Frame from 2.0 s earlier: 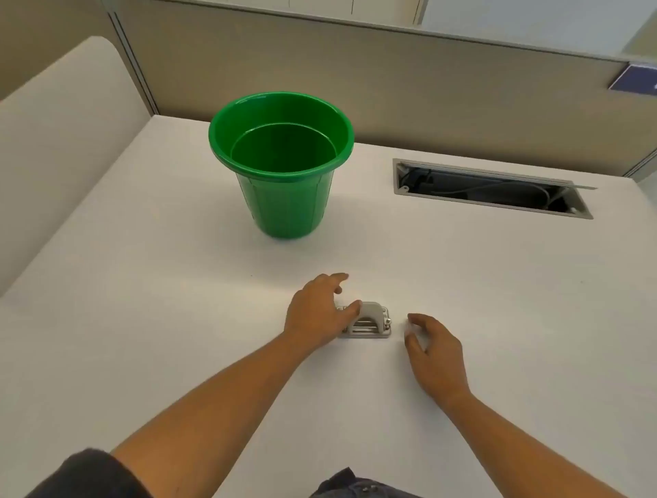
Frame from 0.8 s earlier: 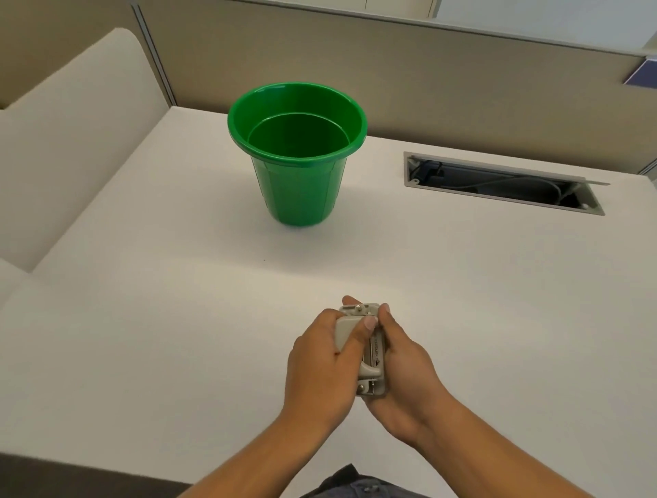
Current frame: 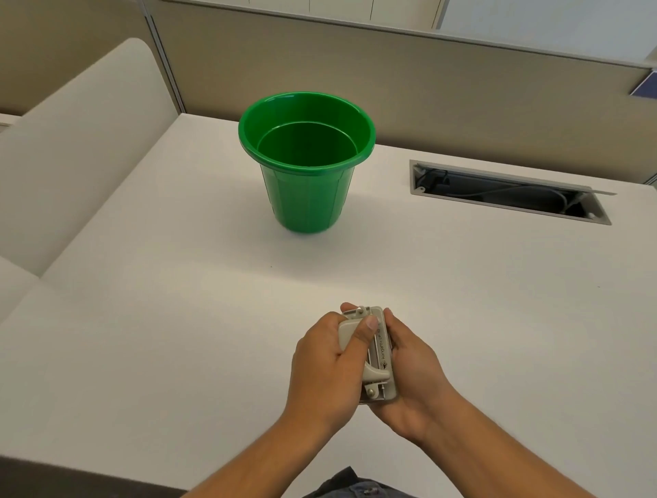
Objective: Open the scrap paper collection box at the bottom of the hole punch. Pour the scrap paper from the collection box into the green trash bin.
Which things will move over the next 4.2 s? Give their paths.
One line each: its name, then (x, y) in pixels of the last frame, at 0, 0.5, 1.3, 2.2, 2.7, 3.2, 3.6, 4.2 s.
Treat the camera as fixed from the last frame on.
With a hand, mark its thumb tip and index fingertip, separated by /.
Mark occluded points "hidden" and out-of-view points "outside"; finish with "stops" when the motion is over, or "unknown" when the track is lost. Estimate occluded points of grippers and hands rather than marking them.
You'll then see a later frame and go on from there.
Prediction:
grey metal hole punch: (370, 354) (355, 328) (363, 339) (347, 319) (322, 310) (312, 278) (292, 204) (265, 150)
clear plastic collection tray: hidden hidden hidden (376, 332) (366, 322) (372, 291) (374, 194) (304, 95)
pile of white paper scraps: hidden hidden hidden (378, 331) (363, 324) (369, 293) (371, 197) (313, 144)
left hand: (372, 312)/(368, 333) (356, 284)/(352, 310) (363, 292)/(360, 317) (339, 279)/(355, 293) (302, 263)/(333, 281) (284, 237)/(321, 252) (261, 169)/(297, 176) (232, 117)/(264, 116)
right hand: (384, 307)/(346, 309) (376, 365)/(335, 338) (381, 300)/(333, 306) (386, 295)/(343, 291) (383, 285)/(347, 277) (393, 257)/(354, 247) (399, 166)/(356, 161) (297, 93)/(298, 94)

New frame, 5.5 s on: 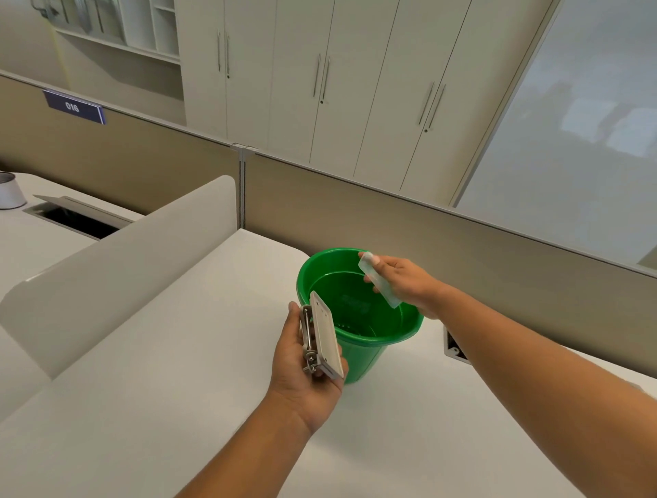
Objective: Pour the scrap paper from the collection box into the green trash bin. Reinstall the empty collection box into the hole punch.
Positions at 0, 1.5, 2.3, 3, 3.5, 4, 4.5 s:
grey metal hole punch: (321, 337) outside outside outside outside outside outside
clear plastic collection tray: (379, 280) outside hidden hidden hidden hidden hidden
left hand: (301, 300)/(330, 311) outside outside outside outside outside outside
right hand: (369, 254)/(362, 263) outside outside outside outside outside outside

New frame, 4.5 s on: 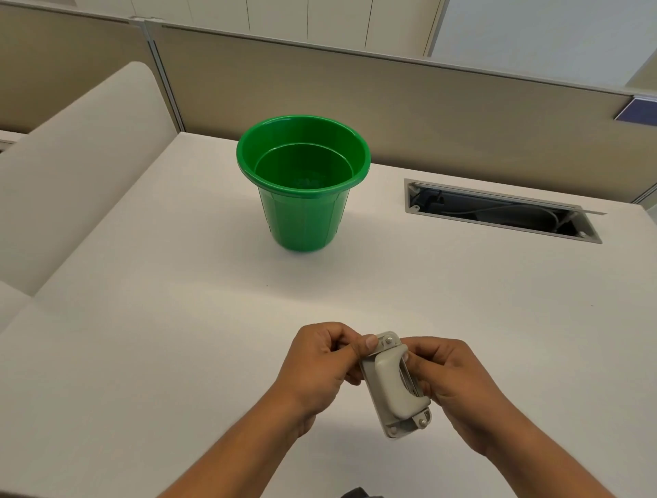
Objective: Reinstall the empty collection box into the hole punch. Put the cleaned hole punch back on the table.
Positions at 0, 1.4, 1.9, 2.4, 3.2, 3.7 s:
grey metal hole punch: (395, 385) (383, 344) (379, 356) (377, 344) stops
left hand: (378, 337)/(372, 356) (348, 319)/(360, 334) (352, 329)/(361, 337) (365, 340)/(351, 331) (362, 341)/(352, 337) (361, 342)/(348, 339)
right hand: (396, 351)/(378, 354) (425, 326)/(395, 329) (407, 341)/(392, 348) (404, 333)/(393, 342) (386, 352)/(391, 338) (386, 353)/(397, 336)

